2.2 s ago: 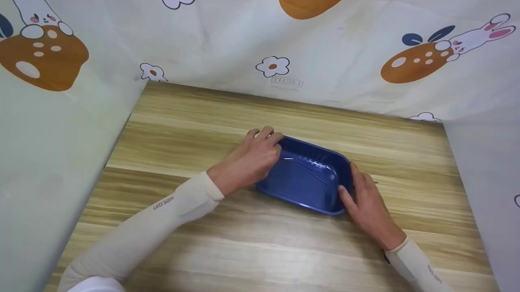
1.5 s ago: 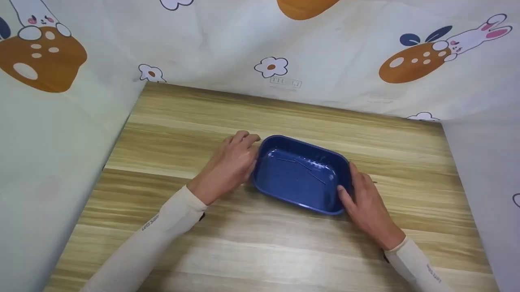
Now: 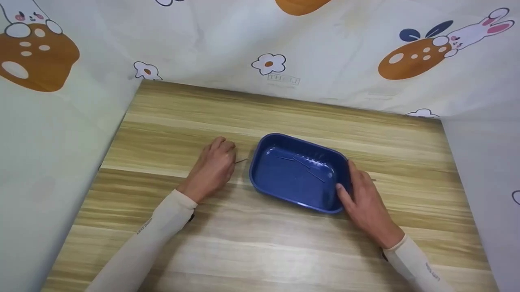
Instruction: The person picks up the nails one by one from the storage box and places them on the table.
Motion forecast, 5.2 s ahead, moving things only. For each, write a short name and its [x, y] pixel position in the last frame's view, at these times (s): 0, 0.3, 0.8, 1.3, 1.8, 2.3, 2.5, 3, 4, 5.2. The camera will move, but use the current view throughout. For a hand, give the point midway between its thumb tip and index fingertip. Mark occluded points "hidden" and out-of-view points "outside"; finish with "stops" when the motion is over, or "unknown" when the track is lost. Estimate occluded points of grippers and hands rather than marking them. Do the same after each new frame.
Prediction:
left hand: [229, 159] [229, 160] [231, 164] [243, 156] [263, 153] [281, 159] [287, 161] [302, 168] [313, 173] [312, 180]

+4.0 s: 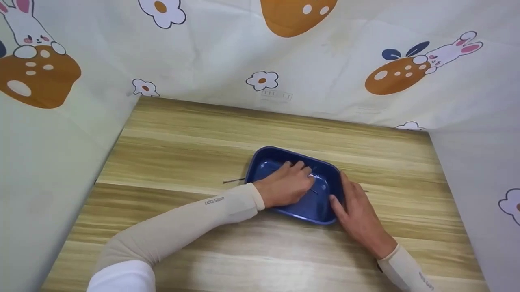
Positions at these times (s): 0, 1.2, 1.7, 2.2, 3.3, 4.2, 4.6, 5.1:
left hand: [307, 185] [306, 191] [307, 190] [311, 193] [314, 193] [309, 188] [303, 187] [293, 184]

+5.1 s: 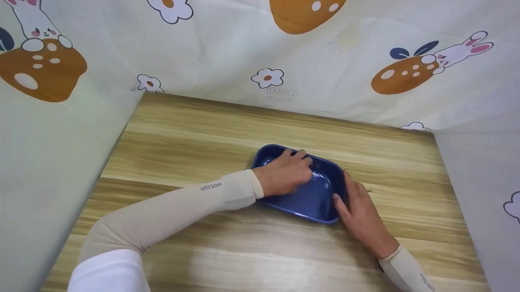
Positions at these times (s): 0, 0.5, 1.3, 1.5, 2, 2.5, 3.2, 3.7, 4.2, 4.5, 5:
thin dark metal nail: hidden [301, 176] hidden hidden hidden [245, 159] [243, 162] [243, 164] [241, 166] [241, 167] hidden
left hand: [297, 182] [286, 173] [267, 161] [261, 159] [247, 158] [236, 160] [237, 161] [239, 165] [237, 164] [235, 163] [240, 164]

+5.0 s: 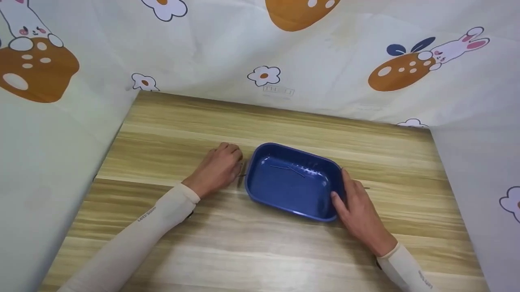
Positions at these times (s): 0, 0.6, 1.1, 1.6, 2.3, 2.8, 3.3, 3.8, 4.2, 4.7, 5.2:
left hand: [237, 163] [246, 156] [251, 153] [255, 156] stops
right hand: [335, 184] [335, 183] [335, 183] [335, 182] [336, 175] [325, 175] [312, 176] [303, 174] [298, 175] [295, 175] [294, 177]

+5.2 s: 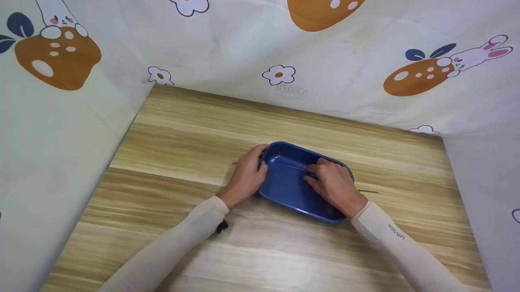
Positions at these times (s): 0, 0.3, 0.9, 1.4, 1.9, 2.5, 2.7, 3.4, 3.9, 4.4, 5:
thin dark metal nail: [303, 171] [303, 171] [303, 171] [306, 170] [312, 170] [327, 170] [331, 168] [353, 169] [363, 173] [368, 183] [365, 192]
right hand: [302, 178] [303, 179] [303, 179] [309, 180] [316, 182] [332, 179] [338, 176] [359, 178] [368, 182] [371, 191] [369, 202]

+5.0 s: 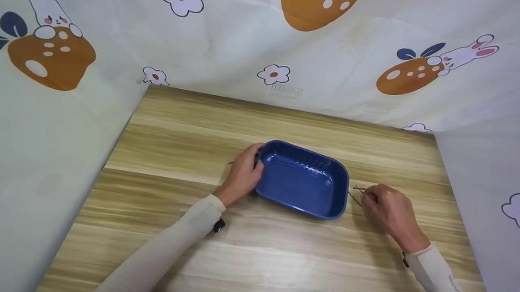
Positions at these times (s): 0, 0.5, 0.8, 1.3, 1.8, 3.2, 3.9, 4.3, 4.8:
right hand: [364, 199] [365, 204] [363, 204] [363, 204] [359, 197] [341, 185] [325, 181] [319, 179] [309, 179]

